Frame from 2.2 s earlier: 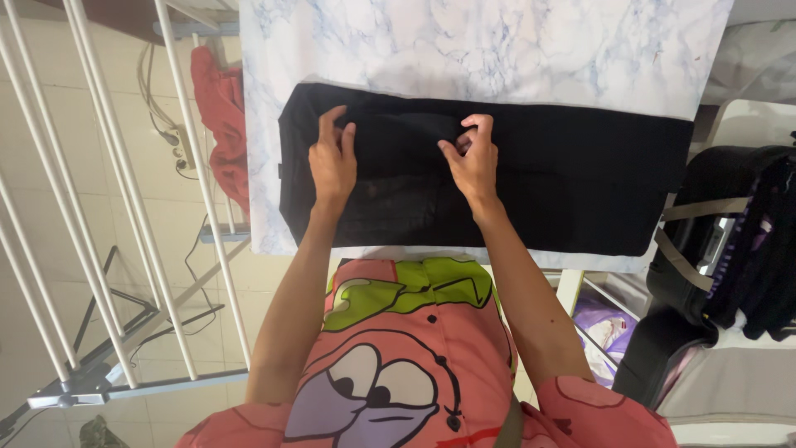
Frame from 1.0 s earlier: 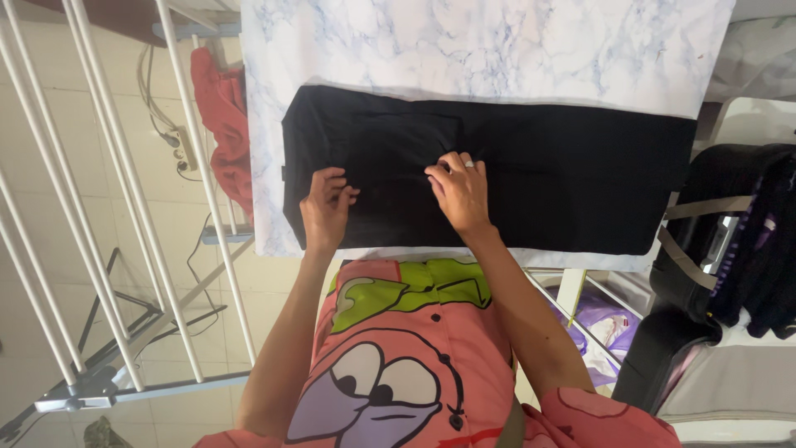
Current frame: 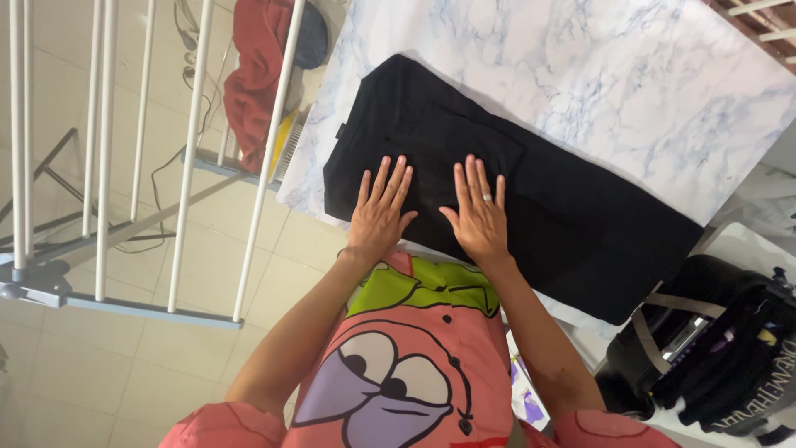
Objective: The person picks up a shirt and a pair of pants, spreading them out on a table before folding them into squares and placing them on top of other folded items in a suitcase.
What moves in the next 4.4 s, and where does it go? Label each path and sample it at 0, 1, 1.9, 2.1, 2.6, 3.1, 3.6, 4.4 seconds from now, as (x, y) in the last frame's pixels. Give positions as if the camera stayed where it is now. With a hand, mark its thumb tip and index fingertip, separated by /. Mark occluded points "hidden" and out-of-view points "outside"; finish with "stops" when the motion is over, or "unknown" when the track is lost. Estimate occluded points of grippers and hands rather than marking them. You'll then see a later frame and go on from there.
black T-shirt with orange print: (500, 194) (532, 202) (532, 202) (535, 206) (535, 208) (537, 209) (550, 215) (540, 209)
left hand: (417, 214)/(409, 167) (454, 185)/(452, 140) (499, 197)/(516, 175) (497, 198)/(513, 185) (501, 206)/(522, 178) (495, 194)/(513, 184) (517, 208)/(522, 199) (570, 210)/(579, 170)
right hand: (440, 210)/(459, 165) (575, 244)/(605, 224) (635, 253)/(646, 249) (623, 246)/(632, 237) (650, 262)/(664, 251) (665, 277)/(670, 275) (668, 278)/(674, 269) (656, 231)/(701, 218)

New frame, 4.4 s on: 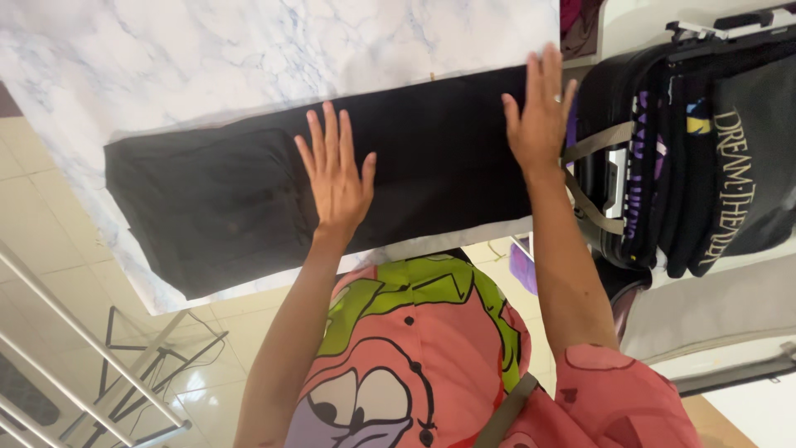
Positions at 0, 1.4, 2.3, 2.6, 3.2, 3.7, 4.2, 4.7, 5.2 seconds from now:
black T-shirt with orange print: (336, 175) (307, 183) (228, 194) (216, 203) (207, 146) (219, 150) (223, 140) stops
left hand: (373, 152)/(341, 112) (305, 175)/(273, 138) (174, 243)/(221, 207) (205, 239)/(230, 218) (127, 141)/(151, 141) (246, 223)/(256, 228) (227, 218)/(240, 235) (242, 229)/(257, 235) (238, 227)/(251, 232)
right hand: (505, 97)/(533, 52) (509, 143)/(519, 134) (187, 207)/(210, 176) (269, 161)/(253, 132) (325, 174)/(330, 173) (320, 151)/(328, 134) (312, 145)/(331, 126) (323, 143)/(342, 134) (304, 128)/(324, 121)

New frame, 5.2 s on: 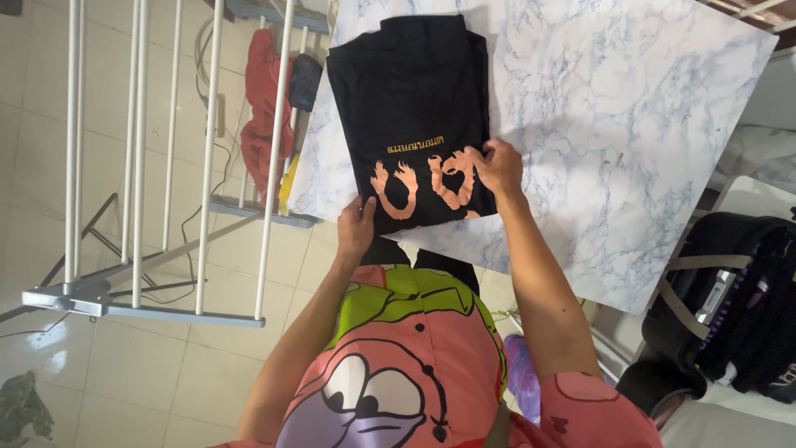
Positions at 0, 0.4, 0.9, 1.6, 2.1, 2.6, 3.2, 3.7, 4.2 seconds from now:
black T-shirt with orange print: (413, 123) (422, 128) (427, 139) (430, 153) (442, 175) (484, 155) (476, 157) (475, 150) (481, 150)
left hand: (372, 198)/(373, 207) (370, 199)/(374, 207) (363, 203)/(358, 220) (365, 213)/(357, 225) (398, 198)/(381, 172) (441, 159)/(435, 129) (452, 96)/(457, 73) (447, 64)/(444, 55) (490, 119)/(492, 79)
right hand: (467, 152)/(484, 156) (492, 163)/(501, 173) (490, 200)/(494, 214) (481, 225)/(488, 238) (486, 200)/(501, 201) (529, 183)/(540, 193) (535, 121)/(551, 100) (541, 101)/(556, 99) (493, 128)/(508, 96)

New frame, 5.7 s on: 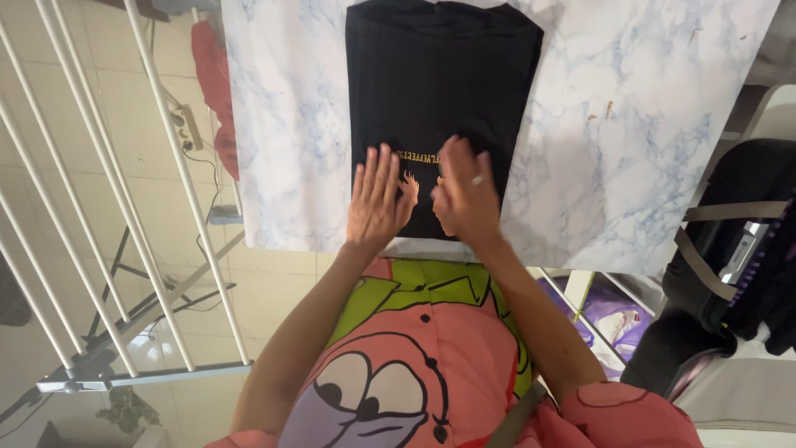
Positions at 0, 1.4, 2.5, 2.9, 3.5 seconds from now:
black T-shirt with orange print: (437, 119) (445, 123) (449, 143) (452, 136) (443, 128)
left hand: (404, 189)/(387, 151) (391, 219)/(402, 224) (364, 229)/(374, 217) (382, 138)/(387, 144) (374, 144)/(372, 147)
right hand: (436, 188)/(443, 151) (451, 238)/(452, 216) (511, 229)/(507, 218) (522, 177)/(510, 165) (499, 150)/(499, 151)

